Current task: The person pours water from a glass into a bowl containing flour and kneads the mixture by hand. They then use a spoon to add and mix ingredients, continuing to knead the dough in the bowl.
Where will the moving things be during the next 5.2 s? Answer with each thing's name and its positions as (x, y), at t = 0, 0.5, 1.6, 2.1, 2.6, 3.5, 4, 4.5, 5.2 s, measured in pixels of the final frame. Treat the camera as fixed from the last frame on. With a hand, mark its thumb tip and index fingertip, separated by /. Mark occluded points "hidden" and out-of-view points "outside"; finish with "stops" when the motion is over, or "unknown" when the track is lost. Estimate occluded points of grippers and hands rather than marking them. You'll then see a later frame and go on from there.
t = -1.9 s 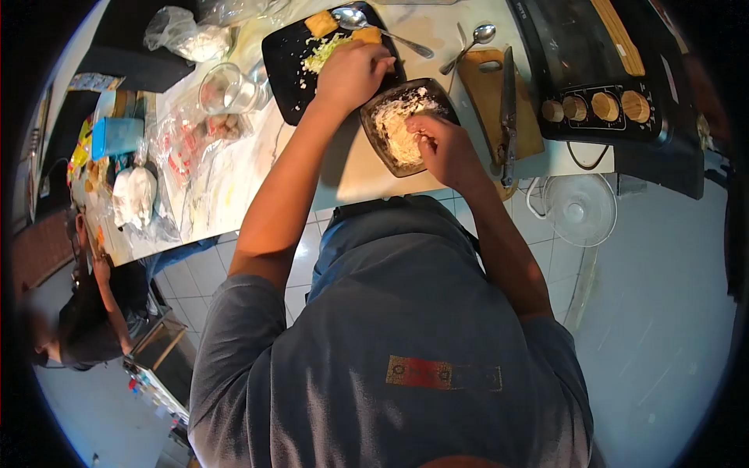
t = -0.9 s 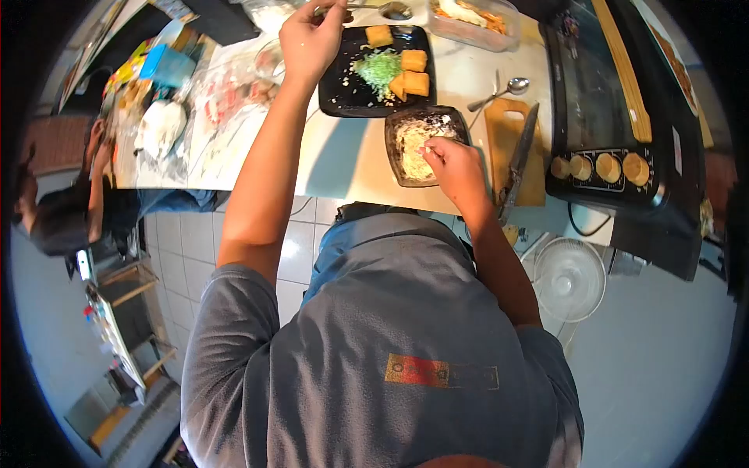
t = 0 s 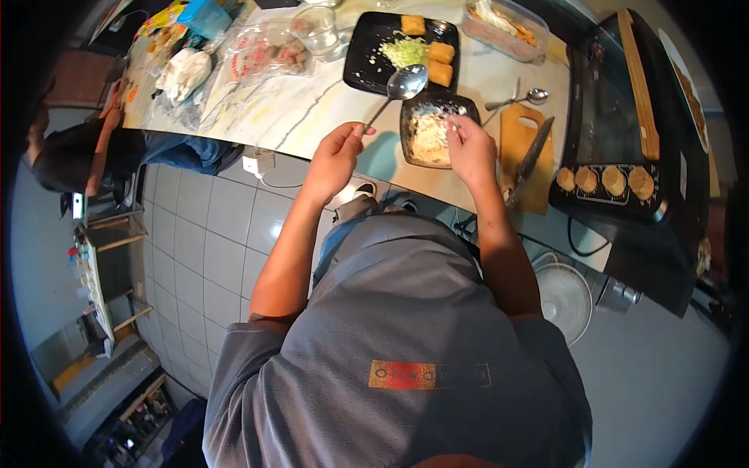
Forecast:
large metal spoon: (385, 105) (403, 140) (385, 126) (391, 130) (400, 130) (395, 124) stops
left hand: (362, 129)/(373, 130) (377, 159)/(379, 152) (363, 147)/(365, 146) (372, 150)/(371, 150) (378, 149)/(380, 141) stops
right hand: (446, 128)/(452, 117) (450, 119)/(450, 117) (462, 105)/(452, 111) (482, 101)/(464, 102) (443, 132)/(465, 96) (432, 153)/(452, 90) (449, 130)/(472, 92) (477, 112)/(473, 99) (488, 107)/(473, 100)

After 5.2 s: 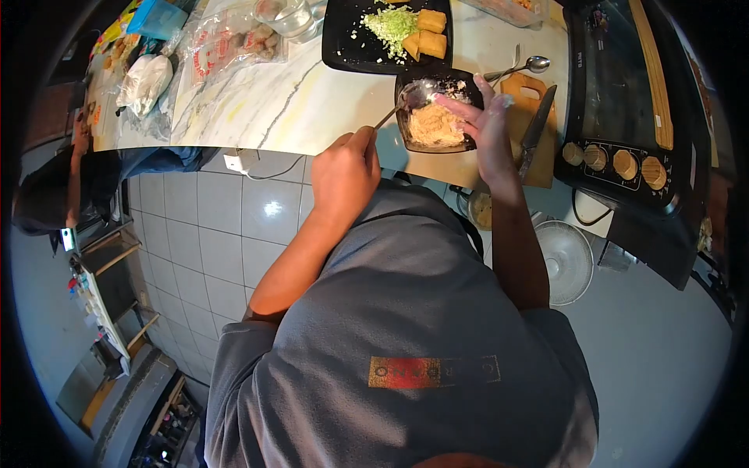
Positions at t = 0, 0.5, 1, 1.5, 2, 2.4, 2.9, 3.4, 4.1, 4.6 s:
left hand: (372, 137)/(370, 132) (375, 142)/(374, 141) (369, 141)/(368, 137) (374, 145)/(376, 139) (365, 141)/(367, 135) (364, 138)/(366, 132) (357, 136)/(359, 131) (372, 141)/(371, 137) (363, 137)/(364, 131) (370, 137)/(371, 128)
right hand: (498, 89)/(474, 74) (497, 101)/(476, 65) (473, 102)/(470, 61) (421, 143)/(453, 66) (420, 160)/(440, 76) (426, 158)/(437, 78) (441, 130)/(462, 65) (418, 163)/(440, 73) (517, 93)/(485, 63) (538, 97)/(479, 75)

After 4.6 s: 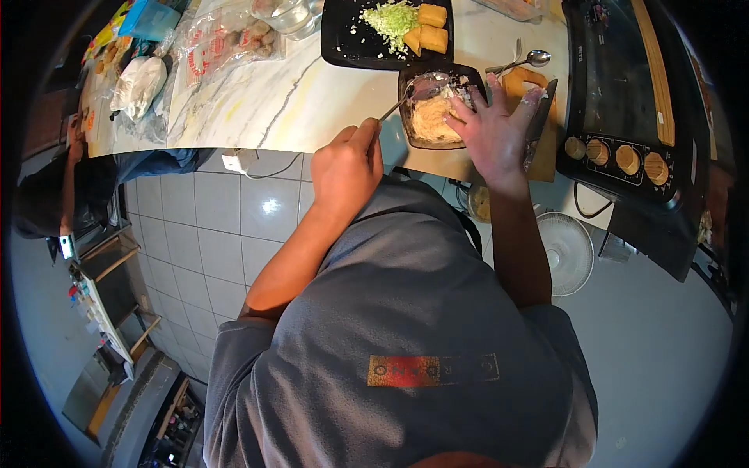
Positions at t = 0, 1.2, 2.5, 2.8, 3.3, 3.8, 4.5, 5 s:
large metal spoon: (396, 106) (400, 106) (388, 108) (401, 127) (379, 111) (394, 119) (401, 118) (411, 122)
left hand: (375, 135)/(375, 125) (368, 144)/(379, 117) (363, 143)/(367, 125) (377, 151)/(380, 139) (355, 143)/(358, 129) (377, 136)/(374, 130) (384, 136)/(381, 135) (394, 138)/(391, 136)
right hand: (543, 94)/(483, 70) (549, 103)/(489, 68) (540, 103)/(482, 68) (553, 104)/(507, 60) (509, 108)/(509, 59) (432, 173)/(460, 79) (431, 179)/(451, 91) (437, 178)/(449, 94)

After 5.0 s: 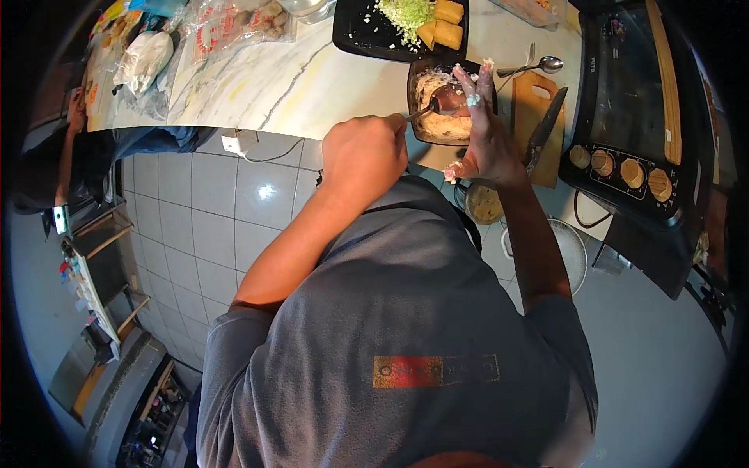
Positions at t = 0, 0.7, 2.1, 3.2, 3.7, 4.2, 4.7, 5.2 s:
large metal spoon: (420, 113) (418, 114) (342, 25) (353, 14) stops
lump of pale dough: (445, 122) (445, 122) (439, 112) (437, 104) (439, 100) (439, 107) (435, 102) (436, 102)
left hand: (401, 129)/(398, 127) (399, 130)/(395, 128) (330, 36)/(323, 39) (348, 28)/(336, 19) (419, 59)/(405, 52) (420, 68)/(410, 69) (422, 66)/(413, 70) (424, 70)/(415, 74)
right hand: (442, 173)/(461, 90) (456, 157)/(485, 74) (441, 106)/(440, 90) (439, 111)/(438, 88) (441, 104)/(431, 73) (453, 125)/(447, 109) (435, 110)/(434, 106) (451, 114)/(451, 82)

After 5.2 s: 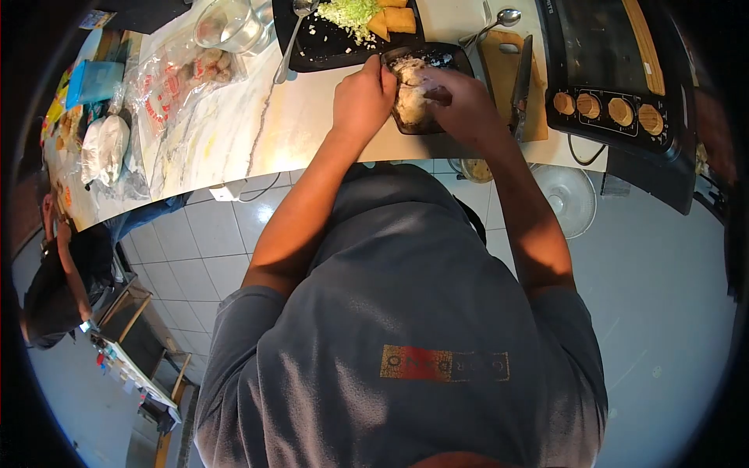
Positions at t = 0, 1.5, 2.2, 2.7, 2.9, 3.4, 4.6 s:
right hand: (430, 104)/(420, 70) (436, 98)/(430, 81) (407, 101)/(403, 90) (415, 99)/(414, 62) (415, 106)/(405, 77) (429, 115)/(417, 83) (430, 98)/(425, 73)

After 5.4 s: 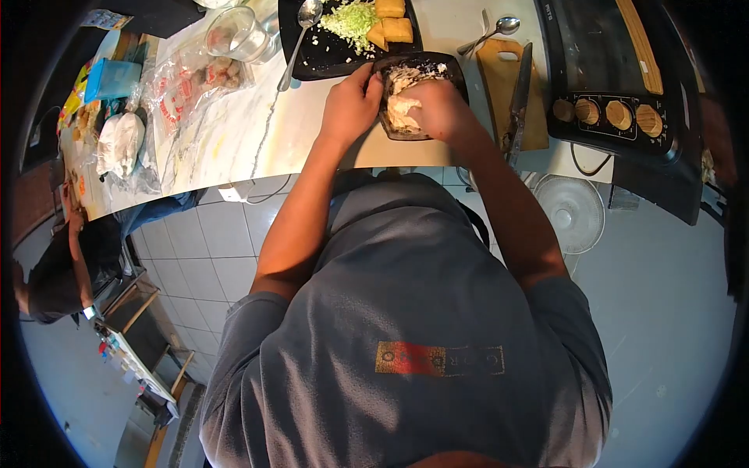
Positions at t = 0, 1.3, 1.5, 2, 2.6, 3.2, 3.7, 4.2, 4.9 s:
large metal spoon: (297, 46) (297, 46) (297, 46) (297, 46) (297, 44) (302, 47) (368, 74) (390, 81) (400, 78)
left hand: (381, 73)/(369, 63) (379, 72)/(372, 64) (383, 73)/(380, 70) (390, 73)/(385, 67) (294, 61)/(273, 74) (261, 73)/(273, 78) (337, 80)/(336, 72) (351, 90)/(371, 68) (358, 77)/(379, 61)
right hand: (409, 112)/(398, 91) (409, 117)/(396, 95) (407, 112)/(402, 93) (413, 94)/(412, 89) (420, 99)/(421, 94) (433, 108)/(422, 96) (431, 112)/(423, 100) (429, 108)/(423, 97) (427, 107)/(421, 95)

